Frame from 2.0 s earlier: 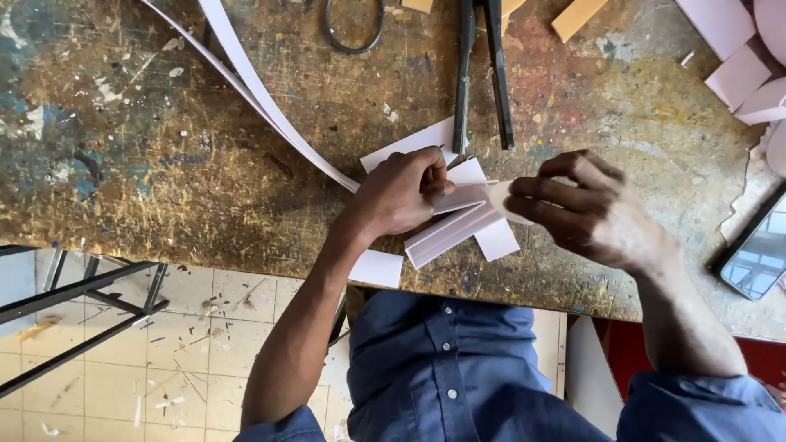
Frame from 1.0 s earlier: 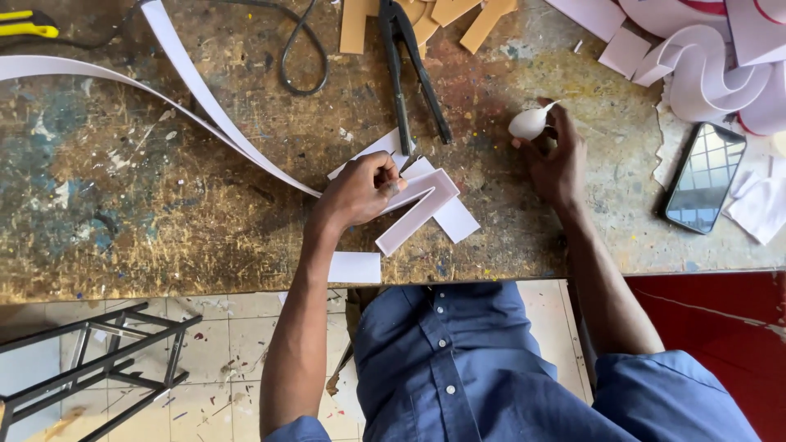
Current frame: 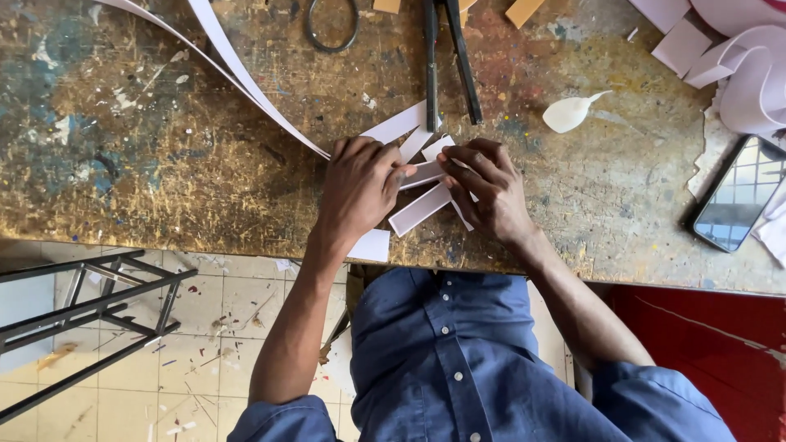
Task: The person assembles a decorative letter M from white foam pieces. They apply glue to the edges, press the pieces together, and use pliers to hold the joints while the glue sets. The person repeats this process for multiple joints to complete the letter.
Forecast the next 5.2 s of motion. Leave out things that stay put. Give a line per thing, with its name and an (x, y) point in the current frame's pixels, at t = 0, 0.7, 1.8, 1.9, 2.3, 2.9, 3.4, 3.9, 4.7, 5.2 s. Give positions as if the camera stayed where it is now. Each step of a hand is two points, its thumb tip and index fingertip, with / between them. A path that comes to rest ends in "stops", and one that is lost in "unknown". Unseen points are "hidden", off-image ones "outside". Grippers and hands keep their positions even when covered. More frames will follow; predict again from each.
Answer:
white foam letter M with long side strips: (421, 176) (411, 172) (407, 169) (407, 170) stops
left hand: (409, 172)/(397, 167) (398, 176)/(378, 181) (389, 154)/(371, 170) (389, 157)/(371, 171) (390, 162)/(374, 176) (391, 159)/(371, 174) (390, 160)/(371, 175) (393, 164)/(374, 179) stops
right hand: (446, 176)/(439, 162) (439, 210)/(440, 157) (452, 211)/(454, 176) (454, 210)/(454, 179) (451, 219)/(450, 185) stops

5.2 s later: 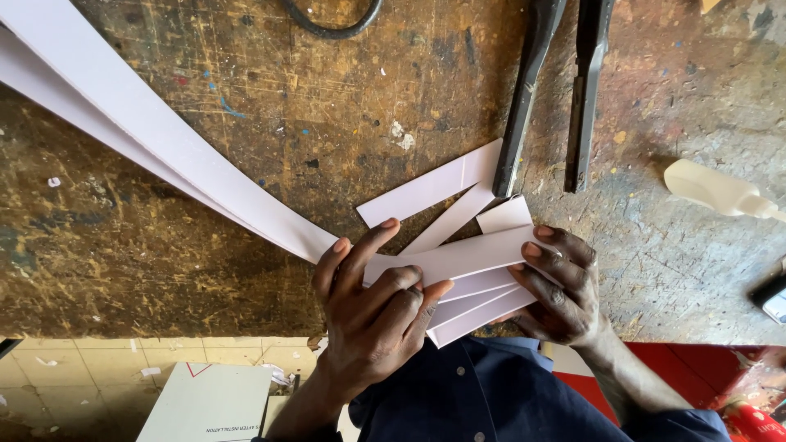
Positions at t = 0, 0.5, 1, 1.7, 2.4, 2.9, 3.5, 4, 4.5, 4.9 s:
white foam letter M with long side strips: (463, 260) (467, 273) (479, 297) (469, 299) (462, 293) (465, 295) (472, 294) (468, 283) (463, 274) (461, 273)
small white glue bottle: (712, 189) (712, 189) (705, 195) (525, 335) (514, 318) (503, 309) (762, 252) (766, 128) (783, 126) (783, 128)
left hand: (447, 277)/(414, 311) (449, 295)/(420, 310) (448, 291)/(429, 294) (446, 297)/(432, 293) (453, 290)/(429, 293) (457, 292)/(433, 295) (446, 294)/(428, 299) (440, 286)/(411, 292) (433, 270)/(409, 282) (439, 268)/(410, 277)
right hand: (510, 314)/(520, 266) (511, 325)/(542, 274) (690, 221)/(720, 174) (552, 373)/(529, 358) (530, 328)/(516, 339) (515, 316)/(510, 325) (741, 287)/outside (743, 133)/outside (734, 136)/outside outside

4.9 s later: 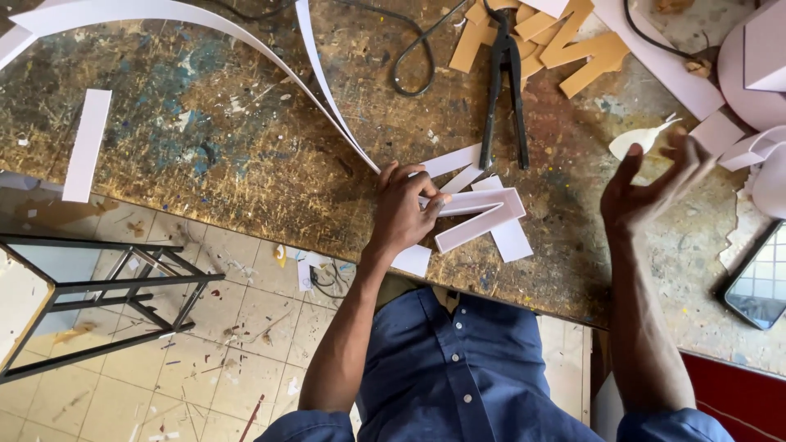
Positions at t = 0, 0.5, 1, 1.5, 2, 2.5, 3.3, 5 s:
white foam letter M with long side strips: (459, 203) (466, 203) (464, 202) (464, 200) (461, 199) (460, 202) (466, 200) (457, 173)
black corded heating pliers: (504, 83) (504, 83) (504, 83) (504, 83) (504, 83) (504, 83) (547, 66) (573, 246)
left hand: (447, 198)/(429, 200) (444, 204)/(431, 205) (444, 204)/(432, 205) (441, 199)/(423, 202) (440, 199)/(426, 201) (442, 201)/(430, 201) (452, 190)/(434, 195) (438, 185)/(432, 191)
right hand: (644, 144)/(670, 132) (554, 157)/(557, 145) (574, 158)/(600, 126) (572, 152)/(576, 145) (562, 154)/(567, 151) (566, 147)/(570, 143) (555, 47)/(542, 37) (624, 254)/(609, 231)

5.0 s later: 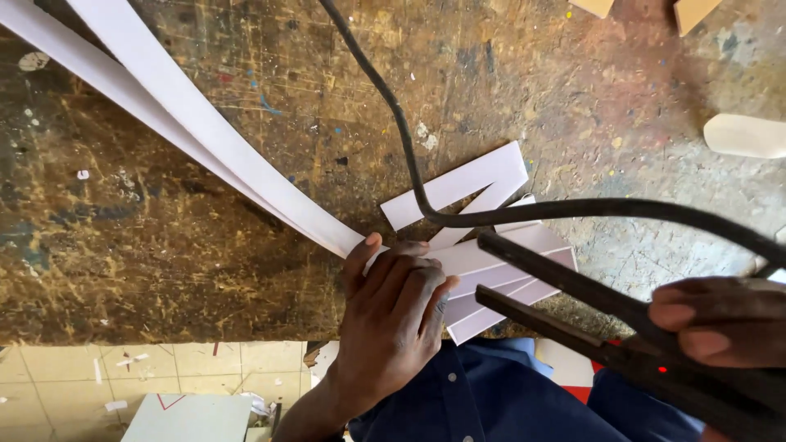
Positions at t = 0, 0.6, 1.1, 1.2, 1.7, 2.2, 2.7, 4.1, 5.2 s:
white foam letter M with long side strips: (481, 252) (496, 242) (492, 247) (492, 246) (492, 248) (493, 250) (491, 252) (494, 247) (489, 254)
black corded heating pliers: (639, 344) (578, 342) (567, 363) (561, 363) (562, 371) (563, 387) (561, 394) (565, 391) (558, 392)
left hand: (451, 279)/(441, 289) (459, 272)/(446, 288) (455, 276)/(444, 292) (453, 278)/(444, 293) (446, 278)/(449, 289) (447, 279)/(451, 282) (454, 284)/(453, 280) stops
right hand: (735, 418)/(701, 343) (575, 412)/(631, 366) (530, 428)/(585, 367) (526, 426)/(579, 366) (507, 418)/(557, 363) (501, 413)/(548, 367) (510, 422)/(544, 376) (502, 415)/(527, 378) (497, 420)/(520, 376)

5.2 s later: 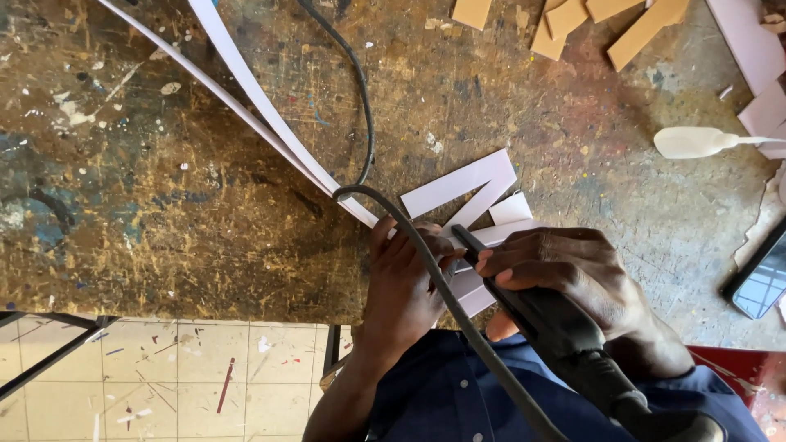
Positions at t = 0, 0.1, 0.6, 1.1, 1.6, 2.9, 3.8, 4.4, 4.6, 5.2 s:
white foam letter M with long side strips: (484, 233) (484, 233) (468, 220) (481, 245) (480, 250) (485, 271) (502, 261) (510, 243) stops
black corded heating pliers: (540, 313) (540, 312) (529, 295) (598, 247) (610, 74) (623, 141) stops
left hand: (454, 260)/(459, 252) (457, 259)/(457, 252) (467, 266)/(451, 245) (427, 239)/(439, 237) (426, 248)/(460, 238) (451, 265)/(464, 264) (441, 259)/(470, 242) (496, 262)/(485, 249) (500, 274)/(497, 264) (498, 254)/(490, 244)
right hand: (492, 331)/(504, 279) (484, 333)/(501, 277) (501, 328)/(495, 280) (550, 322)/(596, 252) (591, 82)/(640, 43) (486, 224)/(483, 228) (527, 235)/(526, 181) (523, 234)/(522, 187) (526, 232)/(524, 184) (525, 231)/(519, 191)

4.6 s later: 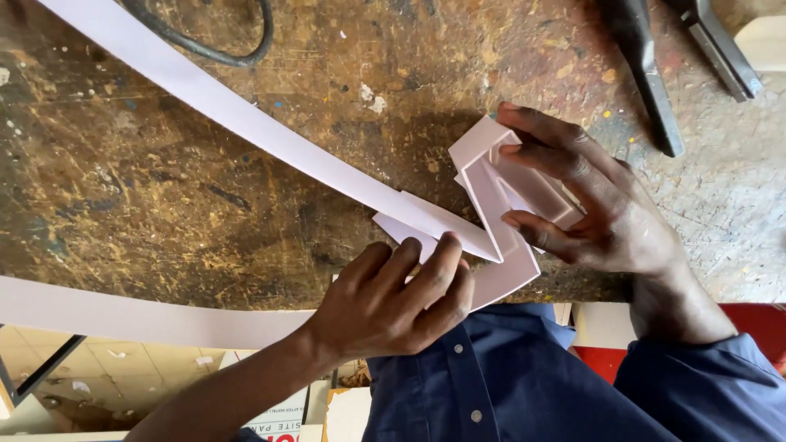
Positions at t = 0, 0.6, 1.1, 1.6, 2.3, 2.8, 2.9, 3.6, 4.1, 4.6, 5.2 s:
white foam letter M with long side strips: (481, 233) (486, 229) (496, 229) (496, 231) (497, 231) (496, 238) (498, 245) (492, 258) (483, 244) stops
small white glue bottle: (764, 44) (764, 44) (764, 44) (764, 44) (764, 44) (764, 44) (764, 44) outside (653, 266) (519, 281) (518, 264)
left hand: (467, 282)/(462, 270) (470, 250)/(461, 235) (470, 243)/(463, 234) (471, 242)/(468, 232) (469, 241)/(472, 232) (435, 257)/(473, 244) (438, 259)/(473, 253) (447, 249)/(461, 258) (440, 239)/(455, 241) (461, 241)/(452, 246) (466, 232)/(451, 244)
right hand: (509, 219)/(505, 154) (508, 217)/(499, 163) (513, 213)/(497, 166) (513, 218)/(497, 165) (513, 218)/(497, 164) (513, 224)/(503, 162) (525, 230)/(521, 164) (766, 99)/outside (641, 313)/(695, 311) (557, 338)/(531, 340) (549, 317)/(518, 322)

